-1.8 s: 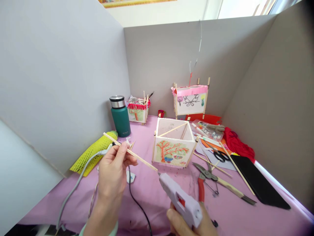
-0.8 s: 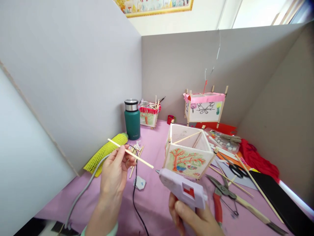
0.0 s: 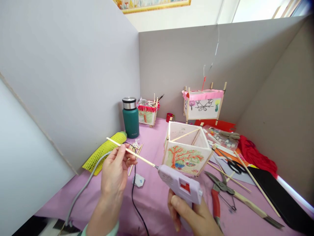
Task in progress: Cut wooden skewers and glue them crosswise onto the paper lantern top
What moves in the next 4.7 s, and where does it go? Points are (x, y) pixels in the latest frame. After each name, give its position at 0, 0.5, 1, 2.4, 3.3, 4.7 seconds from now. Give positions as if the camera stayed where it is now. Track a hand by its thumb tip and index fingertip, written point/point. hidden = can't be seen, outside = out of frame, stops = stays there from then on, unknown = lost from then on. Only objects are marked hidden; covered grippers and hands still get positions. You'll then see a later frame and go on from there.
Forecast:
lavender hot glue gun: (180, 184) (153, 175) (152, 171) stops
wooden skewer cut to crosspiece length: (131, 152) (126, 150) (153, 148) (193, 126) (192, 132) (189, 136)
left hand: (128, 145)/(129, 147) (124, 141)/(126, 141) (155, 135)/(157, 135) (173, 114)/(169, 114) (175, 120)/(174, 117) (173, 121)/(173, 119)
right hand: (170, 196)/(172, 211) (154, 181)/(156, 181) (177, 172)/(174, 175) (190, 126)/(194, 130) (189, 131)/(193, 135) (181, 128)/(182, 131)

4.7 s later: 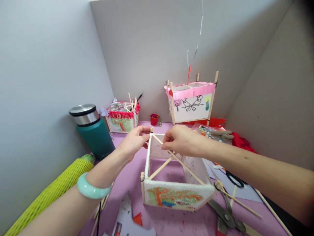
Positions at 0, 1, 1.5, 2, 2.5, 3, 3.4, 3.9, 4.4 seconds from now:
left hand: (153, 136)/(154, 131) (155, 135)/(154, 131) (156, 136)/(155, 131) (156, 136)/(155, 131) (154, 133)/(152, 128) (192, 171)/(201, 176) (179, 179)/(187, 182) (185, 180)/(189, 179) (188, 173)/(189, 177)
right hand: (165, 147)/(167, 151) (167, 148)/(168, 152) (166, 148)/(168, 151) (165, 148)/(166, 151) (164, 142)/(170, 149) (217, 184)/(214, 178) (212, 186)/(217, 188) (214, 188)/(216, 190) (217, 184)/(211, 189)

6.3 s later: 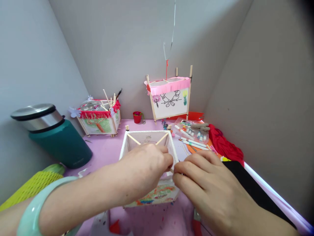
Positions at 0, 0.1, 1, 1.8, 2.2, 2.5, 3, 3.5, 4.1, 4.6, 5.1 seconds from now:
left hand: (163, 166)/(164, 173) (163, 169)/(164, 174) (173, 176)/(179, 182) (169, 182)/(176, 181) (172, 180)/(171, 188) (172, 183)/(161, 189) (167, 224)/(178, 217) outside outside outside outside
right hand: (183, 180)/(177, 186) (183, 182)/(173, 181) (196, 184)/(192, 179) (187, 186)/(186, 181) (189, 186)/(187, 183) (187, 185)/(188, 181) (201, 209)/(199, 210) outside outside/(169, 230) outside/(177, 216) (208, 229)/(194, 217)

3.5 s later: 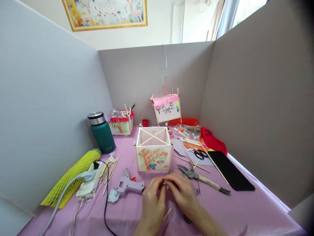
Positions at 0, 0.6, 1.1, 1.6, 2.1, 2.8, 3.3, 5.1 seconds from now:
pruning shears with red and beige handles: (191, 174) (191, 174) (191, 174) (191, 174) (191, 174) (191, 174) (191, 174) (198, 144)
left hand: (162, 184)/(167, 179) (160, 184)/(165, 180) (163, 179)/(167, 177) (160, 179)/(163, 187) (168, 187)/(172, 191) (170, 202)/(171, 209) (175, 207)/(181, 212) (200, 209)/(196, 196)
right hand: (168, 181)/(162, 180) (168, 176)/(164, 172) (175, 170)/(168, 166) (182, 165)/(177, 165) (179, 166)/(175, 166) (179, 166)/(176, 166) (188, 185)/(184, 183) (197, 157)/(202, 149)

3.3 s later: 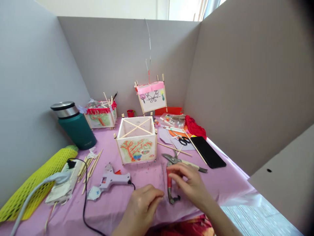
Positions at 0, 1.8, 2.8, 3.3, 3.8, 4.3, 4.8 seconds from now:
pruning shears with red and beige handles: (175, 161) (182, 132) (172, 132) stops
left hand: (159, 194)/(165, 198) (182, 193)/(179, 181) unknown
right hand: (171, 172)/(168, 171) (181, 144)/(185, 136) (171, 119)/(174, 118) (182, 118)/(182, 116) (181, 114)/(183, 112) (170, 140)/(166, 139) (169, 157)/(165, 155)

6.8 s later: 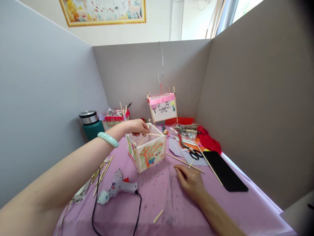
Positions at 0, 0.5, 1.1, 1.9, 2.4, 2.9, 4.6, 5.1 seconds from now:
short wooden skewer piece: (191, 164) (190, 165) (190, 166) (182, 152) (182, 155) (194, 164) (191, 206) hidden
tiny wooden skewer offcut: (158, 216) (158, 216) (158, 216) (158, 216) (158, 216) (158, 216) (158, 216) (157, 228)
left hand: (148, 134)/(148, 136) (142, 129)/(144, 126) (162, 208)/(164, 209) (156, 214)/(160, 216) (157, 226)/(158, 217) (159, 211)/(162, 214) (128, 212)/(135, 209) (151, 227)/(155, 231)
right hand: (177, 170)/(174, 168) (182, 161)/(180, 162) (188, 159)/(192, 161) (184, 158)/(185, 159) (188, 163)/(187, 162) (198, 177)/(195, 176) (191, 219)/(183, 208) unknown

